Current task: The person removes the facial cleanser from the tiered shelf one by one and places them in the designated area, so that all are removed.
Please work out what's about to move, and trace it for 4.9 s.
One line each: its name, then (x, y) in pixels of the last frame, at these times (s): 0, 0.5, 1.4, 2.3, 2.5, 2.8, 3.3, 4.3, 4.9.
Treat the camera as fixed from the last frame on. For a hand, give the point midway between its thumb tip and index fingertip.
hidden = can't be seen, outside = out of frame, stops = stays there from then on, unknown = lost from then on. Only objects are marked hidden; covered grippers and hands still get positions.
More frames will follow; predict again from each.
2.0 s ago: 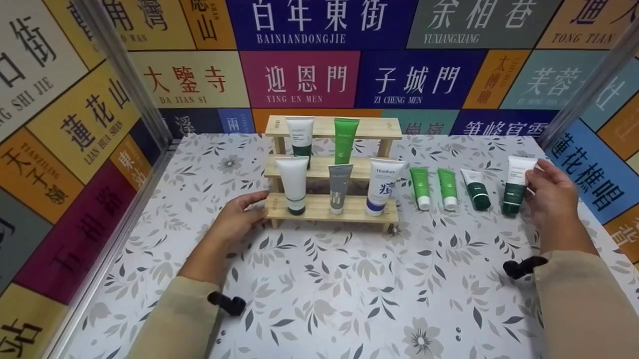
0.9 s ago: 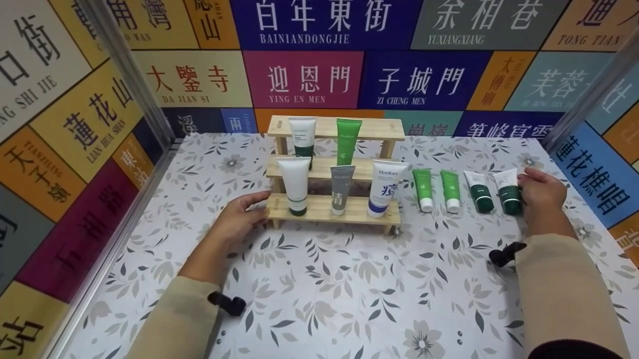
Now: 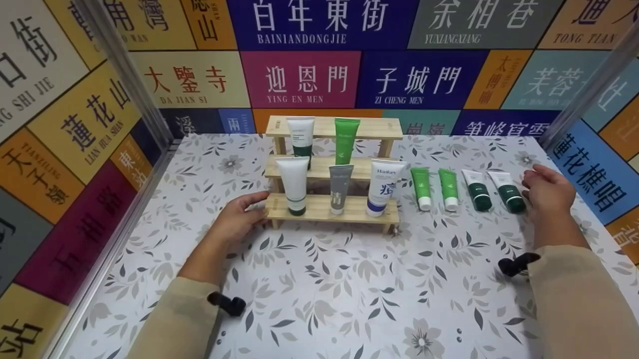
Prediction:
bright green cleanser tube: (345, 142) (345, 142) (345, 142) (345, 142) (345, 142) (345, 142) (345, 142) (346, 141) (374, 142)
right hand: (534, 163) (519, 150) (478, 138) (418, 123) (406, 120) (392, 115) (371, 118) (361, 121) (394, 115)

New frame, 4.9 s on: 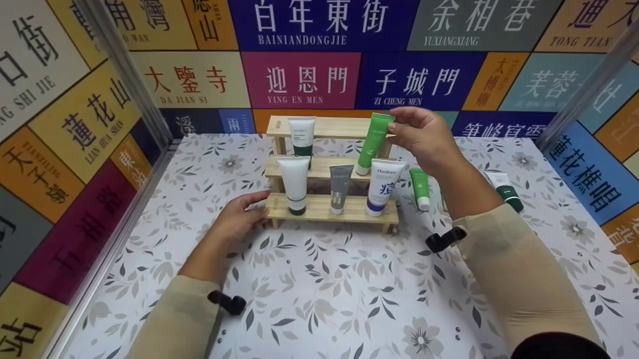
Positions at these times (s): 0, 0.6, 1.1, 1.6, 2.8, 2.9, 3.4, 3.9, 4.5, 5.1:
bright green cleanser tube: (373, 143) (415, 144) (433, 165) (436, 181) (417, 216) (417, 217) (413, 224) (414, 229) (414, 231) (422, 232)
right hand: (394, 116) (437, 118) (456, 140) (459, 154) (426, 180) (425, 182) (422, 190) (419, 194) stops

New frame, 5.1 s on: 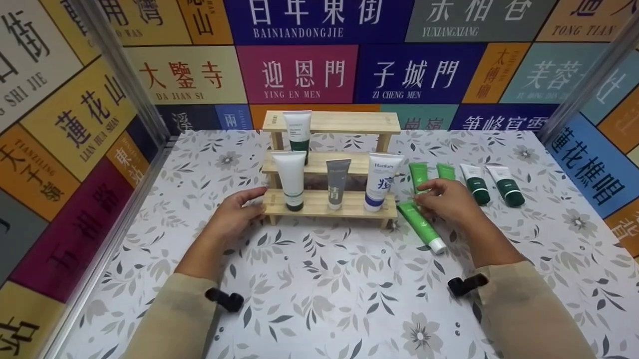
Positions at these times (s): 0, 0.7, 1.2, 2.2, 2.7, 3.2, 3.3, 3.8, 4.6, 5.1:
right hand: (421, 191) (423, 201) (424, 198) (425, 165) (409, 163) (376, 128) (369, 121) (331, 107) (314, 114) (314, 112)

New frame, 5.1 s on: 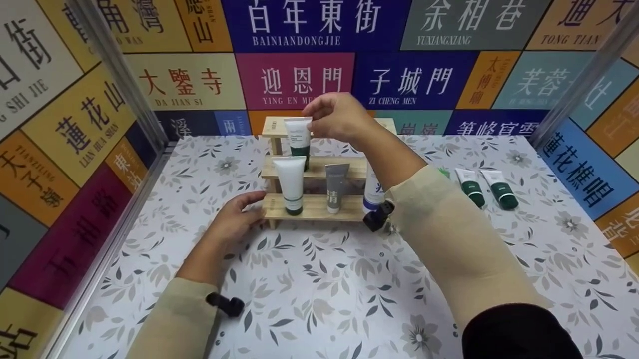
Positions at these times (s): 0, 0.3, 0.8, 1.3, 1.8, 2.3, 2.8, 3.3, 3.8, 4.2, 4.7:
white and dark green cleanser tube: (299, 141) (314, 127) (365, 114) (409, 128) (432, 156) (460, 180) (460, 193) (448, 211) (447, 218) (446, 223) (444, 229)
right hand: (312, 118) (331, 101) (387, 89) (432, 105) (455, 131) (482, 152) (481, 164) (463, 178) (458, 184) (456, 189) (455, 194)

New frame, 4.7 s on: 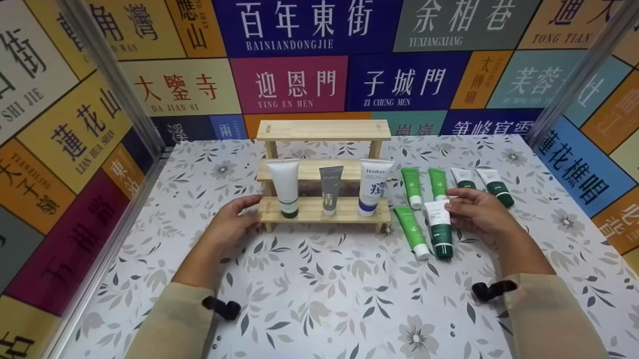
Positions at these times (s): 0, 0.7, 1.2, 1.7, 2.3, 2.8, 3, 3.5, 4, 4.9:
right hand: (450, 194) (448, 197) (448, 199) (451, 199) (455, 196) (452, 186) (444, 183) (426, 185) (414, 182) (399, 163)

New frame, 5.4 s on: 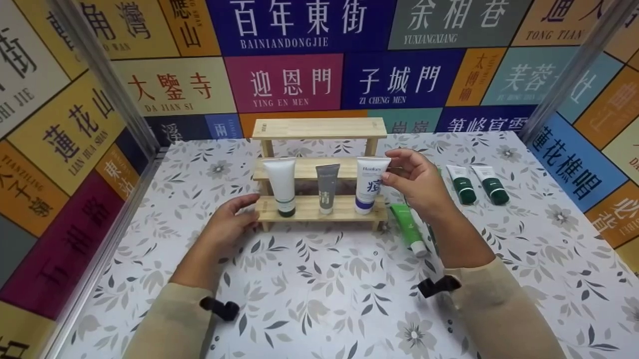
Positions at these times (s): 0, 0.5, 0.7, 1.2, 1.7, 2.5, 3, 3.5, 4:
white and blue cleanser tube: (369, 184) (369, 185) (370, 184) (388, 183) (421, 184) (468, 188) (469, 205) (470, 215) (467, 226)
right hand: (389, 161) (387, 164) (389, 162) (407, 157) (441, 156) (489, 159) (486, 173) (484, 183) (475, 193)

